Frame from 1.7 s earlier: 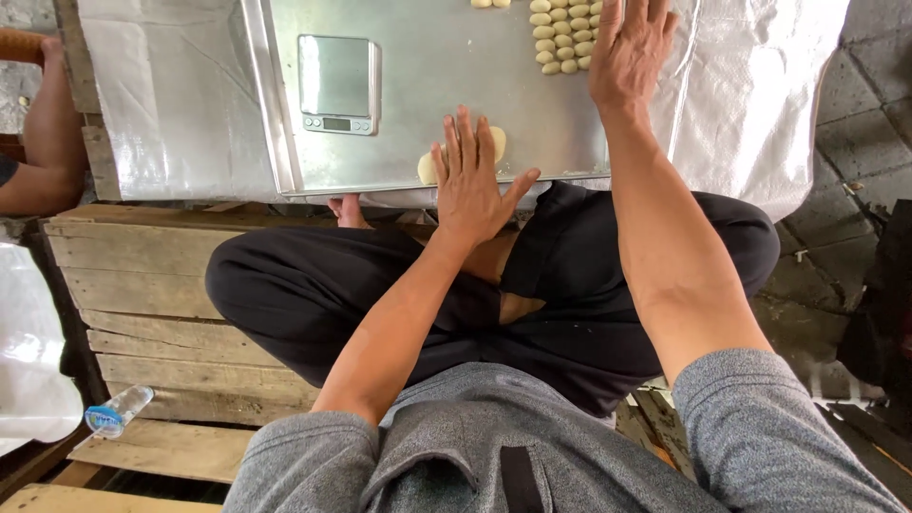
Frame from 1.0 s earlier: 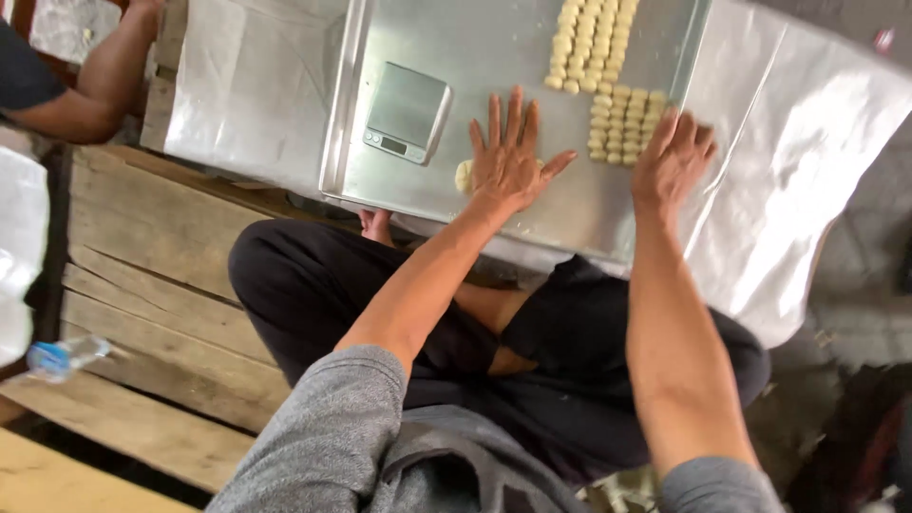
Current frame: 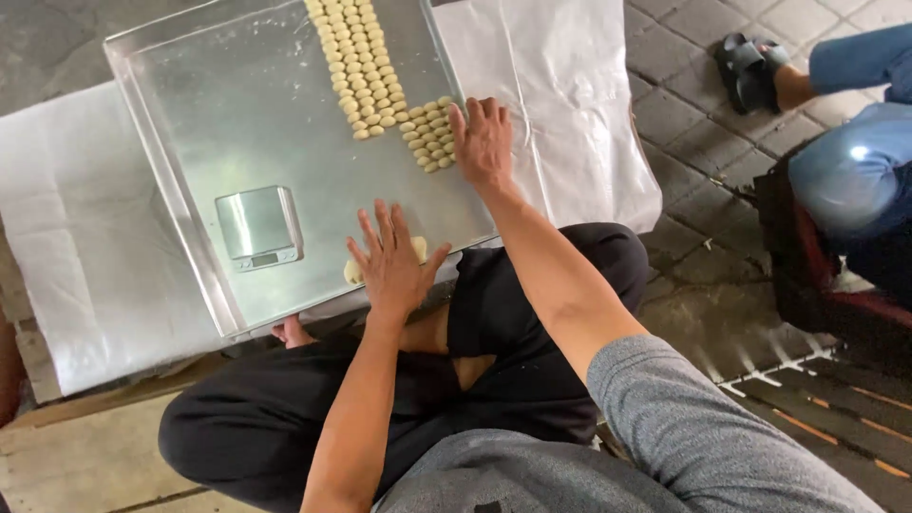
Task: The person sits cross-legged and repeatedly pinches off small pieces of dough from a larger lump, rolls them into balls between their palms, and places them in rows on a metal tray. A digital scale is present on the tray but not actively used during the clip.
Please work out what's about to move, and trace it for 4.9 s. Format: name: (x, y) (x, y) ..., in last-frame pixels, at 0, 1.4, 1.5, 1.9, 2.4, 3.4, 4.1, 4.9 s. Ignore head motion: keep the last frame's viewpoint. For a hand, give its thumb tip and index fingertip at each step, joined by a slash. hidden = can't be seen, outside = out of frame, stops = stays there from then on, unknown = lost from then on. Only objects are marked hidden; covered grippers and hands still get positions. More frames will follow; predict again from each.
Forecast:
large dough log: (386, 259) (371, 219) (369, 211) (362, 202) (355, 193) (352, 254) (289, 221) (287, 246)
left hand: (450, 245)/(394, 206) (400, 148)/(347, 122) (383, 142)/(354, 121) (421, 193)/(365, 160) (419, 171)/(348, 141) (360, 284)/(363, 276) (400, 285)/(343, 261) (405, 279)/(370, 260)
right hand: (449, 109)/(466, 107) (452, 109)/(465, 114) (450, 109)/(465, 113) (454, 112)/(464, 115) (451, 109)/(463, 112) (391, 230)/(387, 196) (288, 213)/(289, 163) (288, 256)/(277, 214)

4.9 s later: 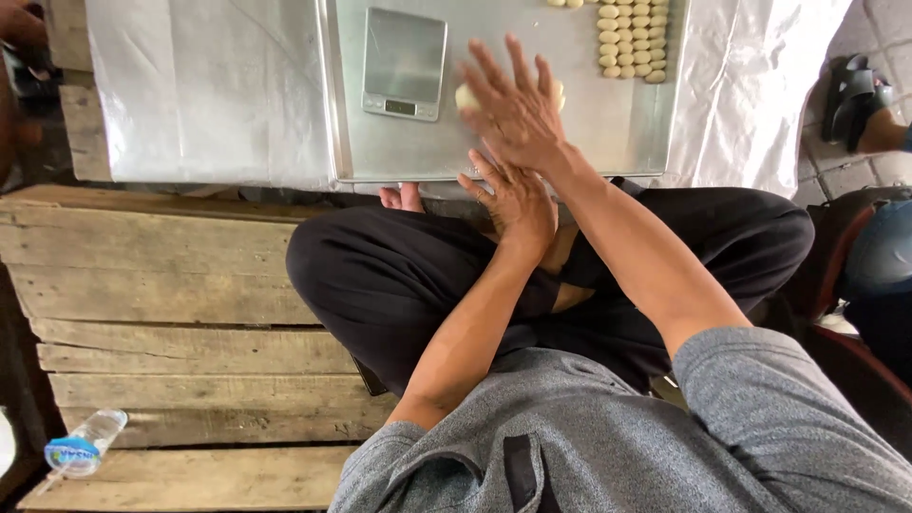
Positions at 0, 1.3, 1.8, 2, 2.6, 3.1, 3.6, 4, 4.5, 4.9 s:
large dough log: (509, 97) (582, 287) (575, 270) (584, 287) (554, 259) (556, 252) (550, 243) (542, 248) (543, 233) (535, 223)
left hand: (539, 183)/(510, 149) (558, 198)/(543, 181) (569, 212)/(548, 205) (582, 219)/(563, 223) (555, 170)/(540, 178) (550, 171)/(539, 172) (537, 163)/(517, 160) (527, 158)/(515, 167) (538, 165)/(509, 160) (542, 180)/(510, 160)
right hand: (462, 111)/(462, 55) (562, 283)/(552, 265) (539, 282)/(548, 251) (543, 291)/(549, 262) (514, 254)/(516, 240) (510, 255)/(516, 238) (529, 238)/(523, 236) (527, 232)/(515, 220) (526, 232)/(530, 196) (527, 231)/(524, 202)

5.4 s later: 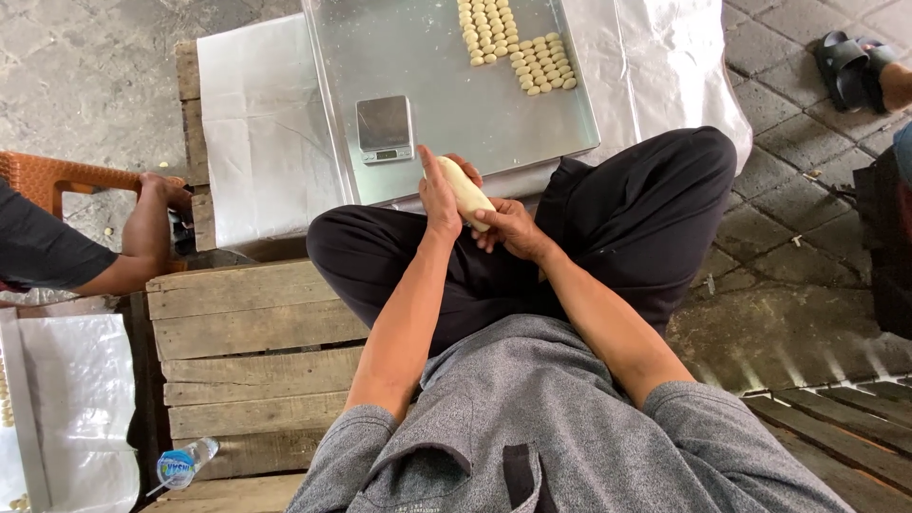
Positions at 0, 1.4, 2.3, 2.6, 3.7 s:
large dough log: (465, 192) (492, 190) (470, 174) (484, 162) (479, 107)
left hand: (419, 146)/(464, 162) (523, 194)/(505, 188) (472, 151)/(457, 154) (480, 155)/(463, 153) unknown
right hand: (473, 214)/(470, 212) (479, 213)/(484, 208) (485, 188)/(491, 183) (511, 163)/(513, 150) (491, 118)/(499, 108)

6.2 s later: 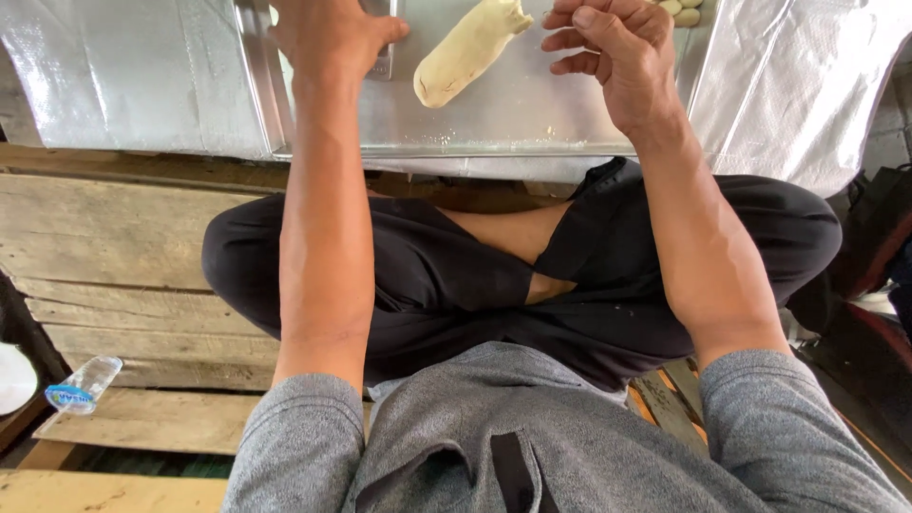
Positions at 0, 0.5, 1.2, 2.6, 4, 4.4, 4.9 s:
small dough piece: hidden outside (543, 15) (564, 14) hidden hidden hidden
left hand: (404, 26)/outside outside (544, 21)/(537, 14) (566, 22)/(566, 1) (589, 122)/(628, 59) (557, 218)/(625, 87) (541, 379)/(650, 269)
right hand: (580, 15)/(555, 12) outside (556, 23)/(558, 16) (580, 7)/(574, 17) (658, 53)/outside (578, 258)/(606, 80) (499, 503)/(625, 389)

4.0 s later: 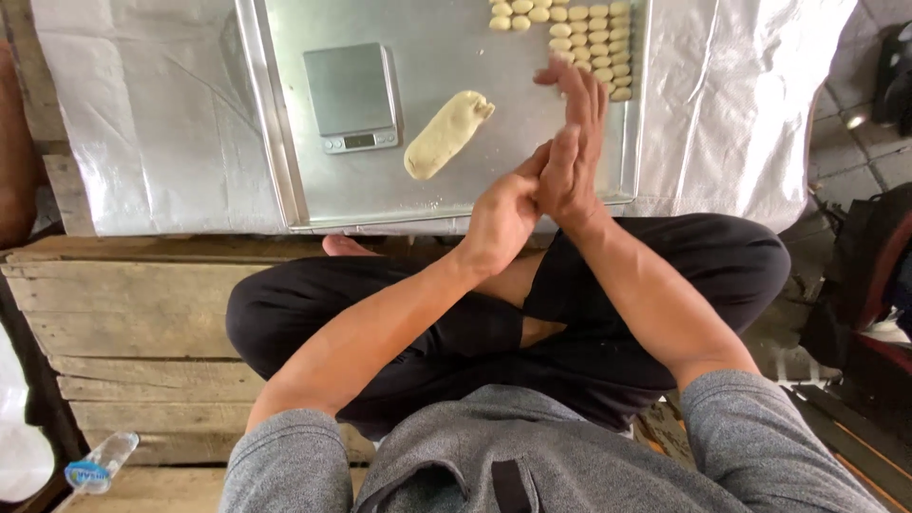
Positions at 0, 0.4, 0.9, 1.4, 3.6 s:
left hand: (543, 180)/(569, 131) (513, 254)/(552, 151) (511, 389)/(587, 285) (572, 403)/(662, 332) (505, 429)/(525, 373)
right hand: (573, 126)/(547, 67) (529, 282)/(531, 147) (478, 499)/(559, 371) (552, 495)/(644, 403) outside/(576, 481)

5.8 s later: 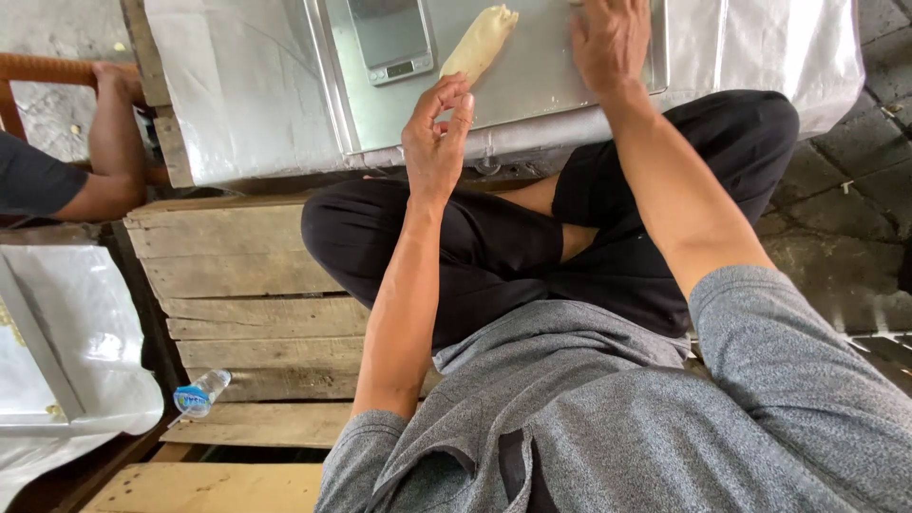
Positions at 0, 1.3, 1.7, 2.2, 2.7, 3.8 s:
large dough log: (477, 46) (483, 57) (486, 64) stops
small dough piece: hidden hidden (567, 70) (530, 124) (528, 136) (371, 22)
left hand: (468, 99)/(469, 84) (500, 121)/(475, 82) (501, 127)/(474, 86) (524, 136)/(526, 121) (525, 134)/(524, 129) (379, 36)/(359, 10)
right hand: (576, 11)/outside (542, 59)/(520, 44) (576, 75)/(568, 64) (535, 132)/(540, 121) (532, 139)/(538, 130) (542, 133)/(539, 128)

